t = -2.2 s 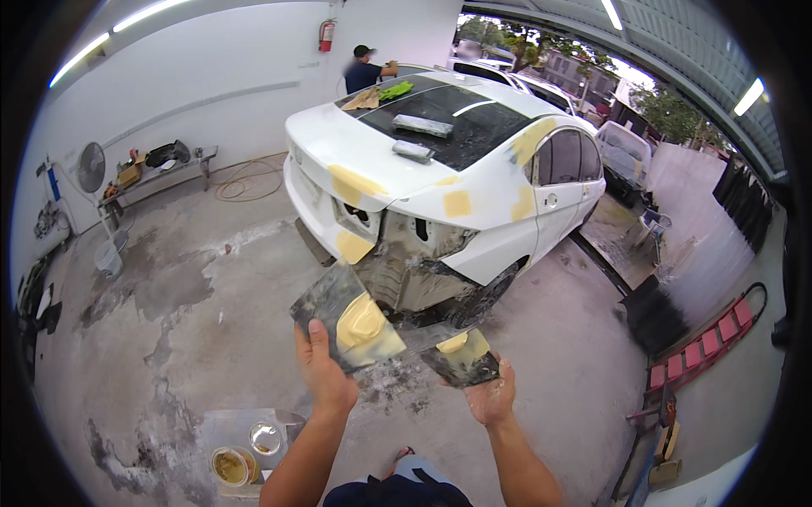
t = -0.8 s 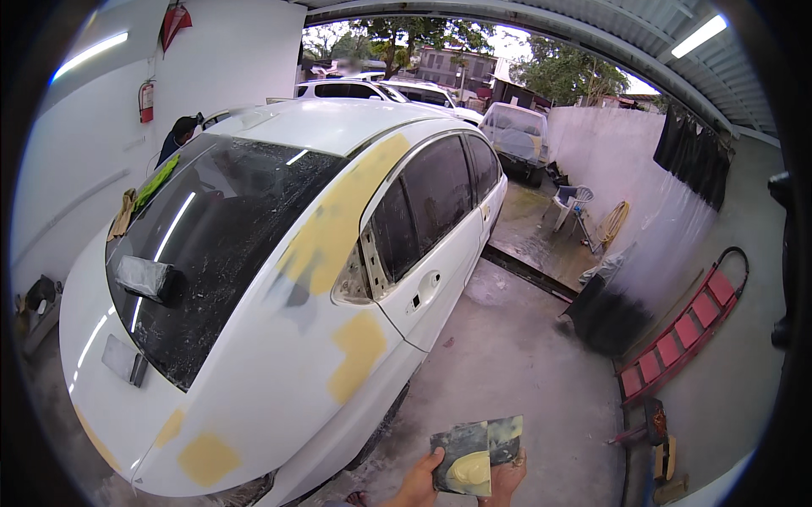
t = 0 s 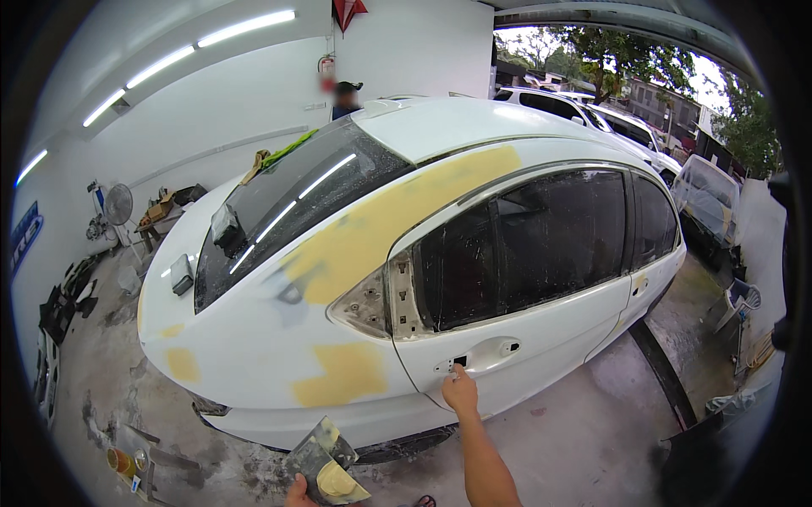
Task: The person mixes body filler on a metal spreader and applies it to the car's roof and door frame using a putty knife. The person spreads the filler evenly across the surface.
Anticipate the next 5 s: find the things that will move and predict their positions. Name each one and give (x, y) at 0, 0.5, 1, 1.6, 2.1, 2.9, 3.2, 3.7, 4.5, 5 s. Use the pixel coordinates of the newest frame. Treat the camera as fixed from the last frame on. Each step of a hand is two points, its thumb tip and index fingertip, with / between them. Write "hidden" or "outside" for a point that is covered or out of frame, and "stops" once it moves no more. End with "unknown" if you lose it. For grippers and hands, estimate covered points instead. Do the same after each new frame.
metal spreader plate with yellow filler mound: (325, 474) (298, 456) (368, 464) (392, 452) (454, 435) (495, 364) (473, 235) (504, 112) (519, 88) (529, 103)
flat metal putty knife: (335, 442) (308, 422) (394, 436) (422, 427) (487, 404) (502, 325) (474, 180) (501, 78) (498, 66) (504, 86)
white rear car door: (514, 289) (573, 341) (669, 395) (686, 364) (696, 354) (679, 354) (670, 313) (654, 238) hidden hidden
left hand: (295, 481)/(318, 467) (272, 456)/(292, 445) (338, 457)/(364, 454) (368, 446)/(388, 443) (432, 426)/(451, 422) (466, 356)/(478, 346) (457, 236)/(465, 219) (510, 120)/(497, 110) (519, 78)/(507, 83) (522, 92)/(516, 98)
right hand: (447, 378)/(454, 366) (542, 482)/(539, 463) unknown

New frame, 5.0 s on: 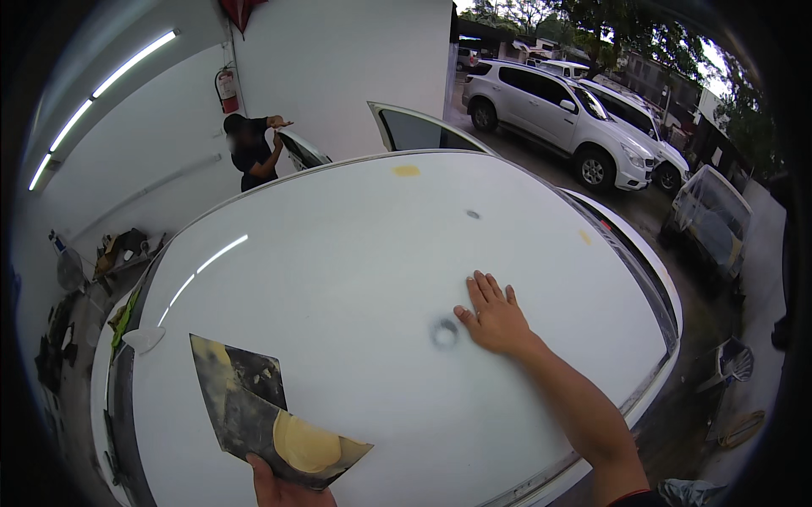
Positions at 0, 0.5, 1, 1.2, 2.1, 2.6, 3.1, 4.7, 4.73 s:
metal spreader plate with yellow filler mound: (294, 442) (294, 431) (430, 463) (457, 470) (350, 447) (273, 407) (275, 408) stops
flat metal putty knife: (237, 374) (248, 359) (460, 379) (486, 385) (470, 449) (448, 318) (438, 342) (437, 327) (434, 329)
left hand: (249, 460)/(262, 428) (254, 444)/(270, 407) (383, 453)/(420, 433) (414, 459)/(450, 446) (297, 446)/(310, 417) (234, 425)/(243, 401) stops
right hand: (432, 344)/(442, 301) (393, 432)/(379, 389) (475, 452)/(455, 409) (507, 431)/(462, 418) (496, 471)/(443, 474) (485, 322)/(449, 315) (485, 351)/(446, 335) (483, 329)/(435, 318) (481, 332)/(435, 320)

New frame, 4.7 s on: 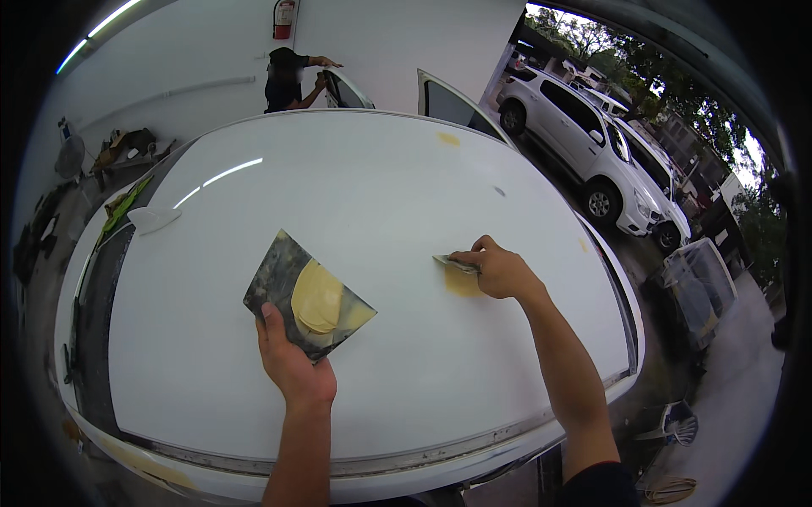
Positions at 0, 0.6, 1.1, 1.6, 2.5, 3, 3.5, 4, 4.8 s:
metal spreader plate with yellow filler mound: (308, 297) (309, 293) (307, 293) (307, 292) (356, 318) (232, 466) outside outside hidden
flat metal putty knife: (455, 264) (467, 250) (464, 256) (481, 305) (644, 328) (728, 341) hidden outside outside
left hand: (259, 304)/(270, 288) (259, 302)/(270, 288) (258, 301)/(271, 286) (261, 301)/(272, 288) (323, 317)/(352, 300) unknown
right hand: (496, 276)/(457, 257) (511, 258)/(463, 246) (505, 267)/(460, 253) (528, 296)/(476, 292) (657, 325)/(647, 296) (740, 343)/(739, 317) unknown

